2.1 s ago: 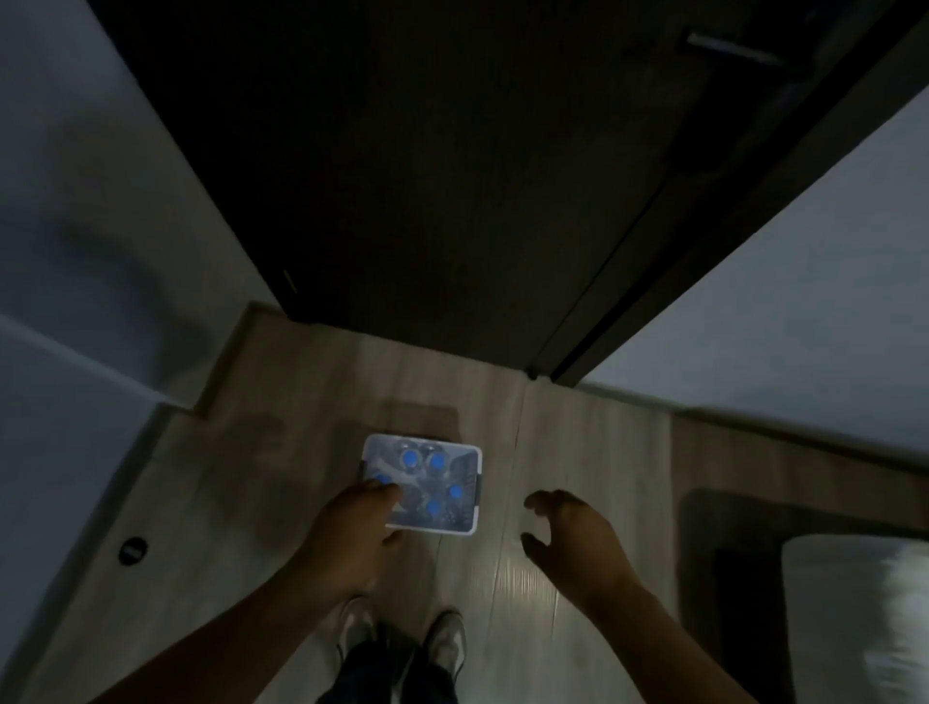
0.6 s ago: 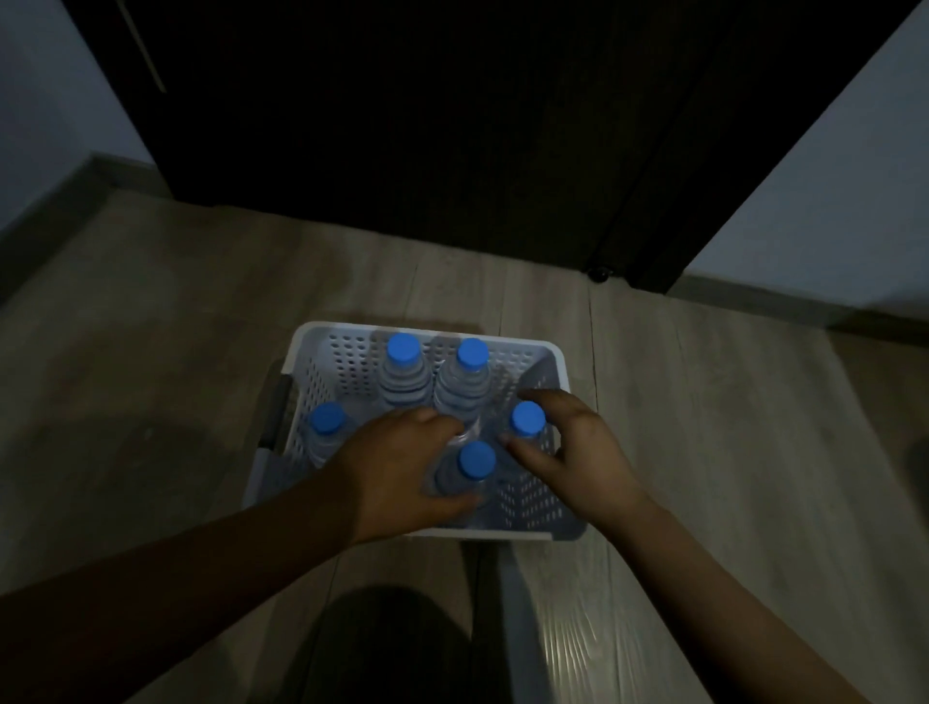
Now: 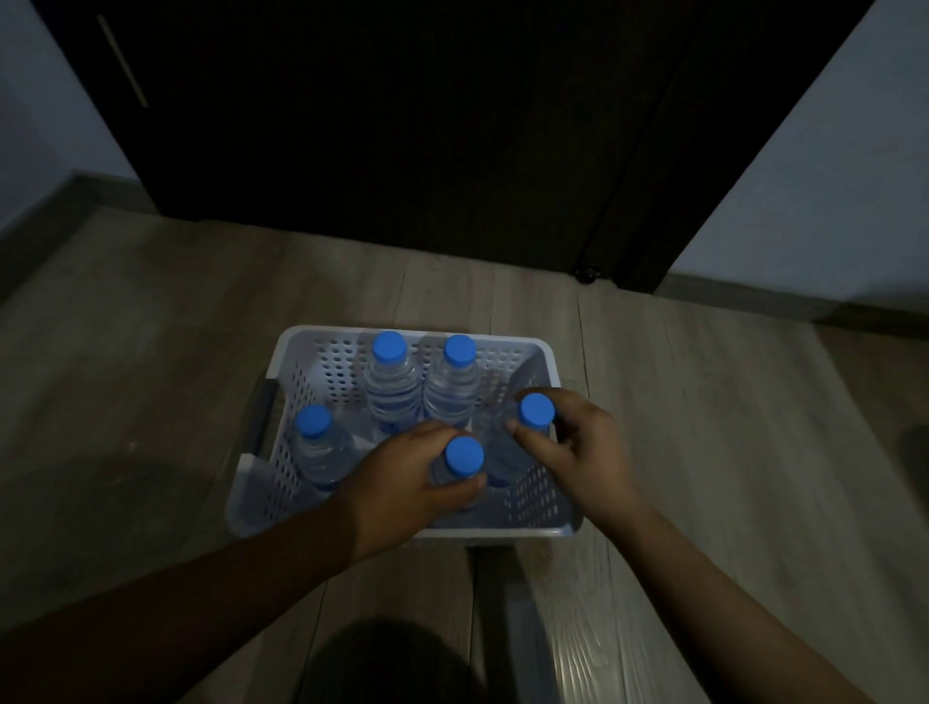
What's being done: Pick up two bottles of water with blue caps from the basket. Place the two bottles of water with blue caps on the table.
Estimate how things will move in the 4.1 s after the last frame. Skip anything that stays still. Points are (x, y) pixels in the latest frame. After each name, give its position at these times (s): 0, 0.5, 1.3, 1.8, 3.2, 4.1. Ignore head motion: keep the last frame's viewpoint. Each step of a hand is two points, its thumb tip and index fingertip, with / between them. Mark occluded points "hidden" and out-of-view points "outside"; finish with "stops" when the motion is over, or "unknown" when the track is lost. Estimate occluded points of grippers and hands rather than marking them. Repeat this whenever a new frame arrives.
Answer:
blue-capped water bottle: (457, 472) (445, 450) outside hidden hidden hidden
blue-capped water bottle: (515, 441) (546, 391) outside hidden hidden hidden
left hand: (482, 477)/(482, 460) (471, 416)/(471, 397) outside unknown
right hand: (515, 419)/(511, 403) (555, 354)/(548, 335) outside unknown

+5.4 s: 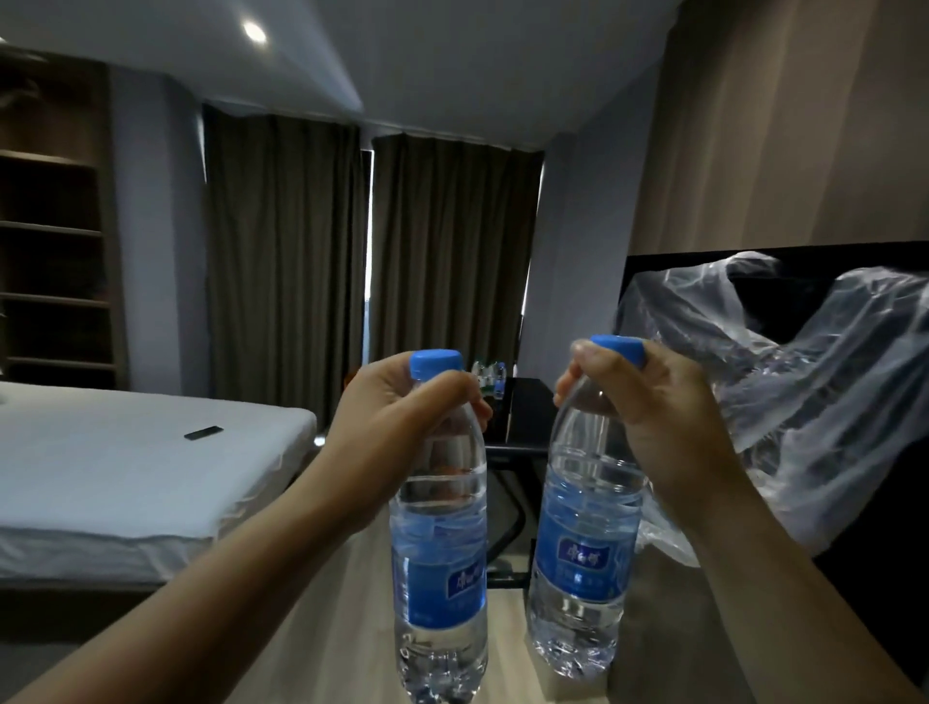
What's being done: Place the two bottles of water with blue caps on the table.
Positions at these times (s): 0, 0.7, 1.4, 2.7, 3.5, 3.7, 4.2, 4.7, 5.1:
blue-capped water bottle: (438, 533) (383, 395) (403, 375) (415, 354) (443, 351) (446, 349) (460, 362) (484, 377) (490, 391)
blue-capped water bottle: (591, 515) (441, 381) (443, 358) (440, 340) (462, 339) (463, 338) (475, 346) (498, 353) (503, 360)
left hand: (471, 381)/(475, 395) (386, 312)/(390, 322) (410, 317)/(412, 323) (419, 315)/(420, 319) (446, 317)/(447, 321) (449, 318)/(450, 321) (466, 332)/(465, 333) (490, 350)/(490, 350) (496, 365)/(498, 365)
right hand: (582, 345)/(564, 362) (433, 305)/(433, 319) (439, 312)/(440, 321) (441, 314)/(440, 318) (463, 318)/(462, 322) (465, 319)/(465, 323) (480, 330)/(480, 332) (500, 342)/(500, 344) (504, 350)/(508, 353)

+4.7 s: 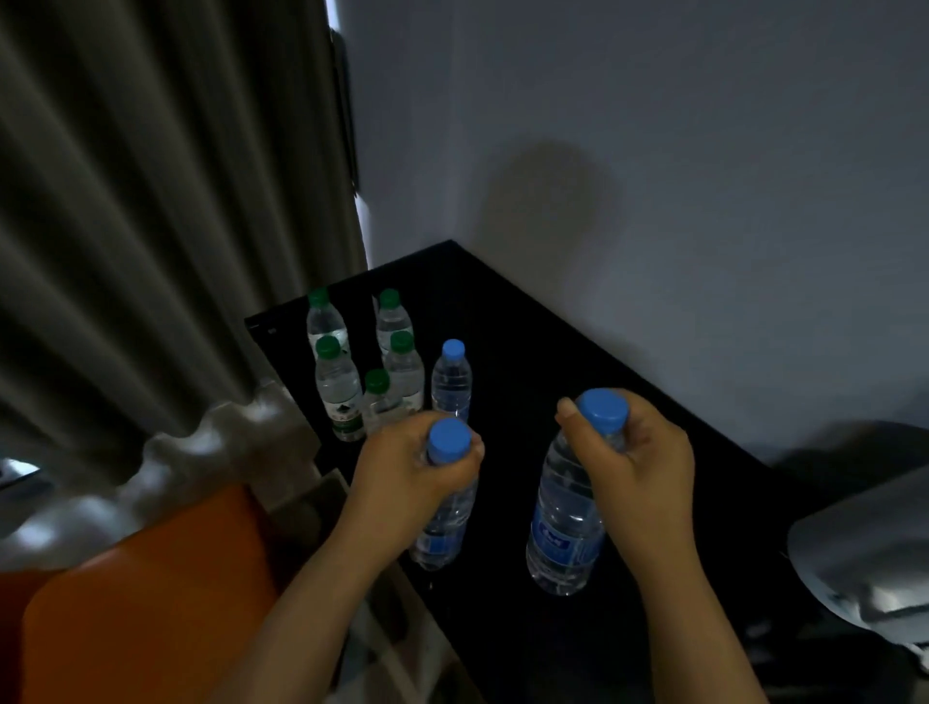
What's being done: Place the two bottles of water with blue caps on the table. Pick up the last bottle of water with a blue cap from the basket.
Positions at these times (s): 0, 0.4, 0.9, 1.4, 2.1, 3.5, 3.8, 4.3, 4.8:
blue-capped water bottle: (444, 501) (459, 488) (461, 449) (457, 449) (462, 448) (458, 441) (458, 441) (458, 441) hidden
blue-capped water bottle: (575, 496) (574, 468) (574, 465) (560, 460) (525, 428) (535, 445) (535, 445) (535, 445) hidden
left hand: (478, 446)/(478, 439) (496, 451)/(490, 426) (486, 409)/(482, 392) (474, 405)/(471, 392) (475, 400)/(474, 392) (515, 428)/(523, 402) (559, 522)/(578, 490) outside unknown
right hand: (562, 408)/(575, 431) (570, 418)/(575, 405) (573, 421)/(580, 410) (556, 432)/(567, 417) (523, 401)/(527, 394) (579, 593)/(597, 572) (624, 672)/(654, 640) outside unknown

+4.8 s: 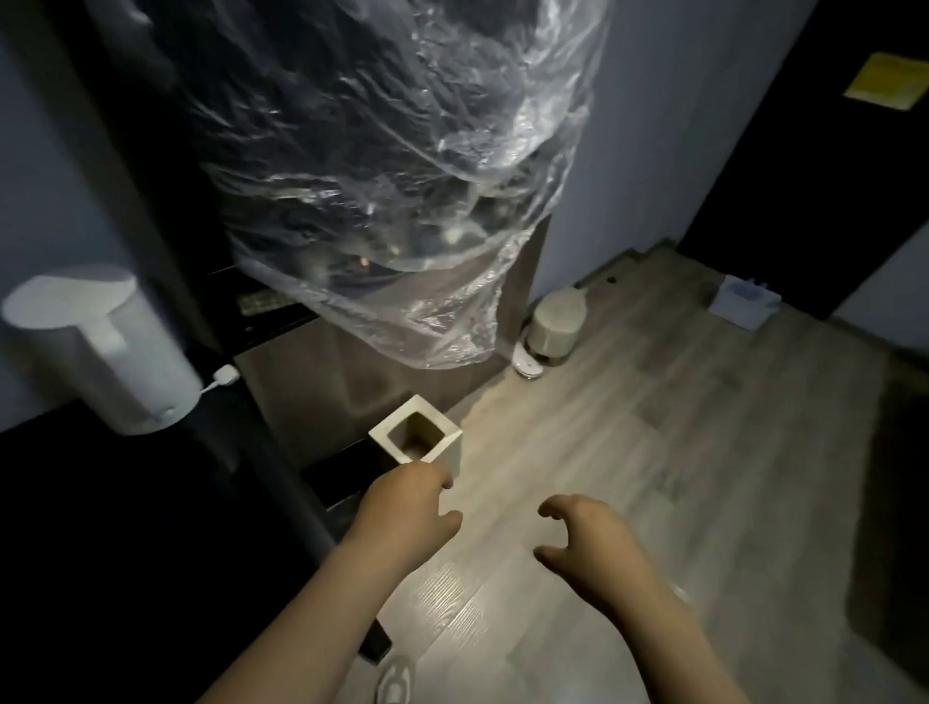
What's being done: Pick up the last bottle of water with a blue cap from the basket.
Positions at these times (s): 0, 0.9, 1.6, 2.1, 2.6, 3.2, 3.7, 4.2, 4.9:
left hand: (465, 500)/(455, 472) (645, 357)/(645, 347) (758, 276)/(753, 271) (777, 219)/(773, 217) (813, 195)/(808, 193) (825, 179)/(820, 178) (834, 166)/(832, 166) (845, 173)/(841, 173) (797, 226)/(792, 226)
right hand: (536, 540)/(535, 498) (697, 413)/(709, 401) (804, 307)/(811, 301) (808, 246)/(819, 242) (835, 220)/(842, 216) (848, 198)/(854, 196) (857, 182)/(862, 181) (875, 188)/(876, 188) (826, 231)/(826, 232)

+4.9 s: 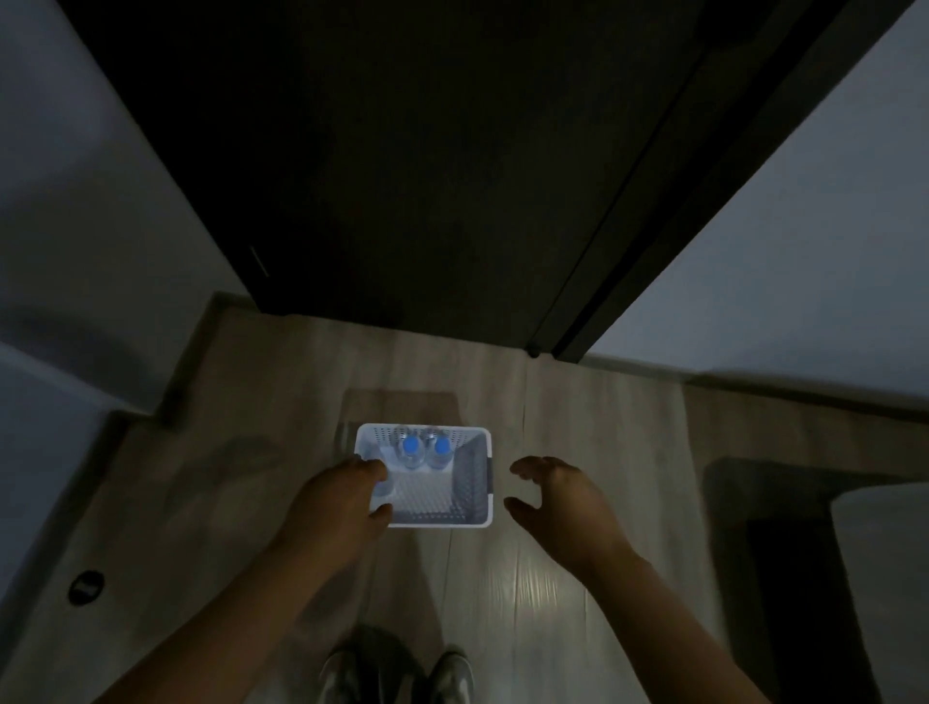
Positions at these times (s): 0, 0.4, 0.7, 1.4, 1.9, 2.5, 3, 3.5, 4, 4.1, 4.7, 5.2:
blue-capped water bottle: (409, 447) (409, 447) (409, 447) (413, 451) (412, 448) (382, 385) hidden hidden hidden hidden hidden hidden
blue-capped water bottle: (438, 449) (438, 449) (438, 449) (439, 451) (447, 448) (458, 373) hidden hidden hidden hidden hidden hidden
left hand: (401, 496)/(391, 474) (408, 471)/(401, 446) (415, 458)/(408, 436) (420, 447)/(416, 435) (418, 447)/(414, 434) (395, 347)/(385, 320) unknown
right hand: (507, 497)/(509, 458) (460, 472)/(464, 451) (448, 459)/(455, 439) (433, 448)/(434, 440) (444, 442)/(444, 432) (458, 341)/(462, 311) unknown

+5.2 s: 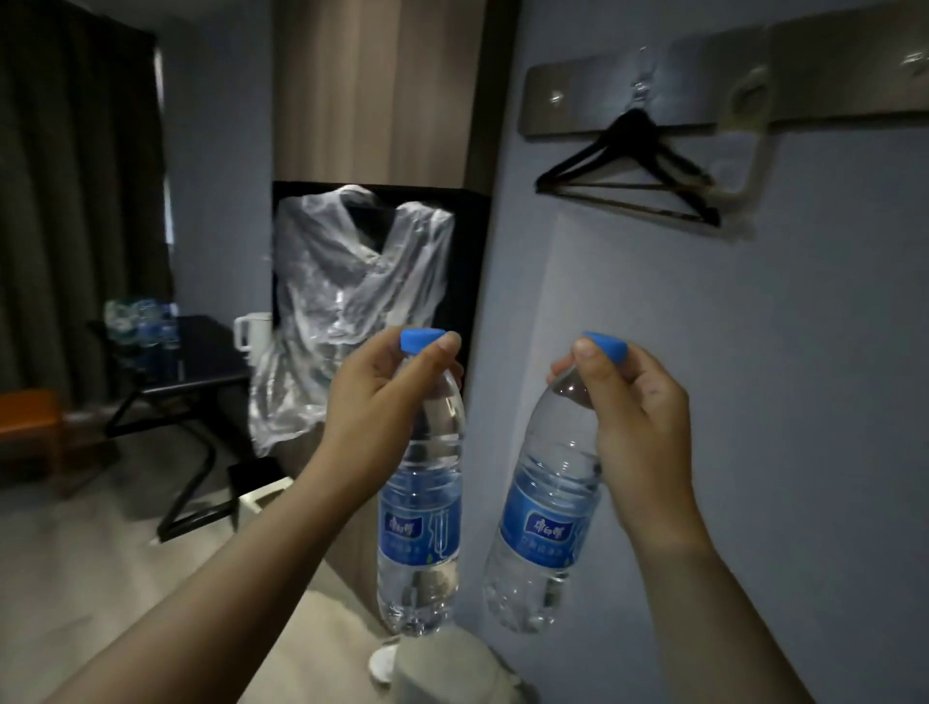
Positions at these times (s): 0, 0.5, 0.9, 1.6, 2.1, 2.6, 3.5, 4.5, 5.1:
blue-capped water bottle: (421, 486) (303, 463) (223, 477) (5, 389) (21, 323) (30, 305) (10, 278) (37, 261) (75, 274)
blue-capped water bottle: (553, 489) (415, 440) (333, 442) (120, 373) (104, 314) (90, 301) (56, 278) (71, 264) (100, 274)
left hand: (449, 340)/(454, 351) (303, 352)/(303, 366) (215, 386)/(212, 400) (11, 317)/(19, 340) (26, 266)/(26, 286) (24, 263)/(31, 279) (19, 251)/(21, 263) (48, 242)/(51, 251) (87, 262)/(93, 268)
right hand: (583, 344)/(565, 358) (421, 345)/(418, 346) (322, 368)/(314, 377) (127, 312)/(126, 323) (102, 267)/(100, 273) (86, 265)/(88, 270) (61, 253)/(64, 256) (79, 246)/(82, 248) (110, 263)/(113, 263)

